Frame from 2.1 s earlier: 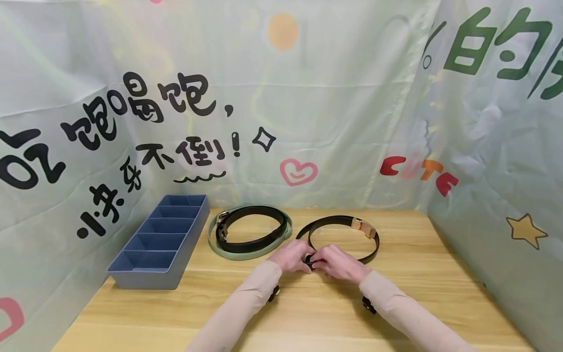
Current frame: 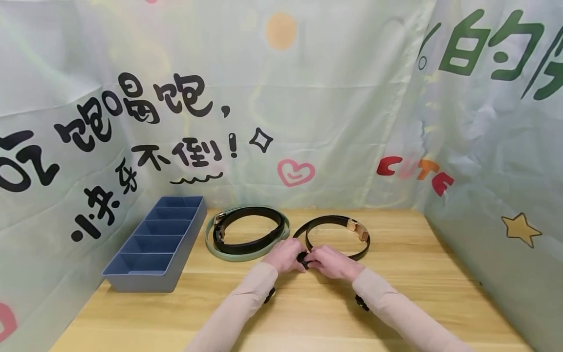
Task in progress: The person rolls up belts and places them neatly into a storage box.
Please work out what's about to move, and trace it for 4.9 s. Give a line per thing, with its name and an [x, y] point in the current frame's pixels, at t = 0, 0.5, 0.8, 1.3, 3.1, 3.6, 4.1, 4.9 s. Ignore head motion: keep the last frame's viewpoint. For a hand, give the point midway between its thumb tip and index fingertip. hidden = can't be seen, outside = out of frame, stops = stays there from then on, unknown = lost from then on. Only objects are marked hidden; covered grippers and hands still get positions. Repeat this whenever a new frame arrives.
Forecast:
black belt with gold clasp buckle: [333, 241] [332, 240] [332, 240] [331, 240] [339, 236] [345, 235] stops
right hand: [311, 267] [309, 267] [311, 265] [311, 266] [376, 240] [380, 245] [352, 242] [313, 269]

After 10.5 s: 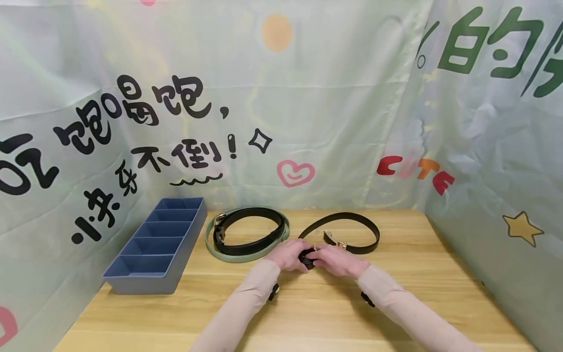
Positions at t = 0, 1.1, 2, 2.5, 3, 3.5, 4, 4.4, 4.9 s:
right hand: [314, 263] [312, 264] [353, 249] [357, 249] [314, 262] stops

